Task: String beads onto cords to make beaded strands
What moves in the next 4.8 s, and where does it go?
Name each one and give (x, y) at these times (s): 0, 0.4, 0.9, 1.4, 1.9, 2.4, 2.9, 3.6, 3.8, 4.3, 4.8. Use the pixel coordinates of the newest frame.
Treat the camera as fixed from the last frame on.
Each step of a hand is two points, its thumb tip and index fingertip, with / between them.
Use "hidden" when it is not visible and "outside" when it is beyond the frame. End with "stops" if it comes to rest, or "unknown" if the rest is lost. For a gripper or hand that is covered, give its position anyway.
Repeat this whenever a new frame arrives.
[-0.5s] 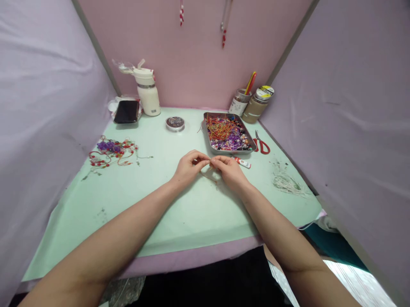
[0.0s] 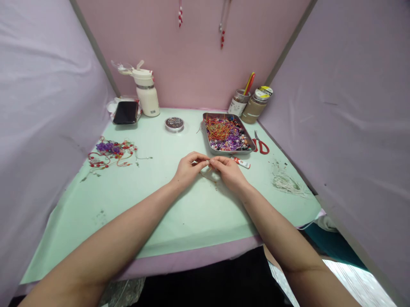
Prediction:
thin brown cord with beads: (211, 173) (210, 174) (209, 175) (209, 176) (202, 169) (207, 168) (206, 166) (202, 168) (201, 168) (202, 167) (204, 166)
left hand: (209, 162)/(209, 160) (205, 159)/(208, 160) (206, 162)/(207, 165) (205, 160)/(206, 165) (191, 148)/(191, 149) (206, 163)/(205, 166) (206, 160)/(204, 164) (208, 161)/(206, 163) (207, 162)/(205, 163) (205, 160)/(205, 160) (199, 162)/(205, 153)
right hand: (209, 160)/(209, 165) (209, 160)/(210, 164) (208, 161)/(209, 165) (208, 161)/(209, 165) (211, 164)/(211, 167) (211, 162)/(211, 166) (212, 164)/(210, 160) (206, 167)/(206, 171) (204, 170)/(204, 173) (211, 167)/(209, 168) (211, 162)/(208, 162)

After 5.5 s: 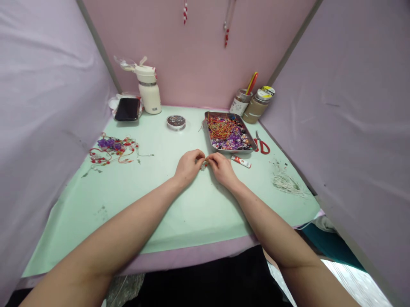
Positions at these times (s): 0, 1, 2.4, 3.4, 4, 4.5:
right hand: (209, 160)/(205, 162) (209, 159)/(211, 156) (209, 161)/(209, 163) (208, 160)/(208, 162) (211, 158)/(211, 161) (210, 158)/(212, 156)

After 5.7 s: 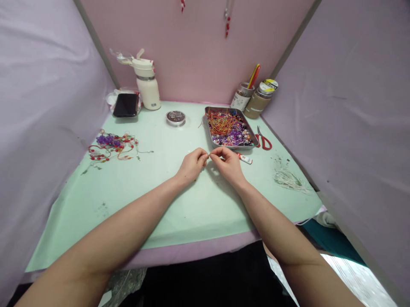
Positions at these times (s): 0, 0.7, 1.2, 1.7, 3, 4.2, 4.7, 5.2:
right hand: (211, 155)/(212, 156) (210, 159)/(209, 159) (212, 161)/(212, 164) (212, 160)/(214, 161) stops

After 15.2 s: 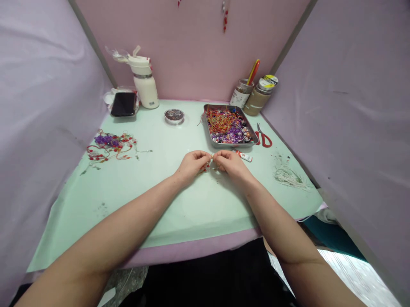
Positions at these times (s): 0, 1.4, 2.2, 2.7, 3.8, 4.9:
right hand: (213, 158)/(215, 161) (213, 156)/(213, 156) (213, 158)/(217, 161) (211, 157)/(216, 160) (211, 155)/(215, 158) (221, 152)/(216, 148)

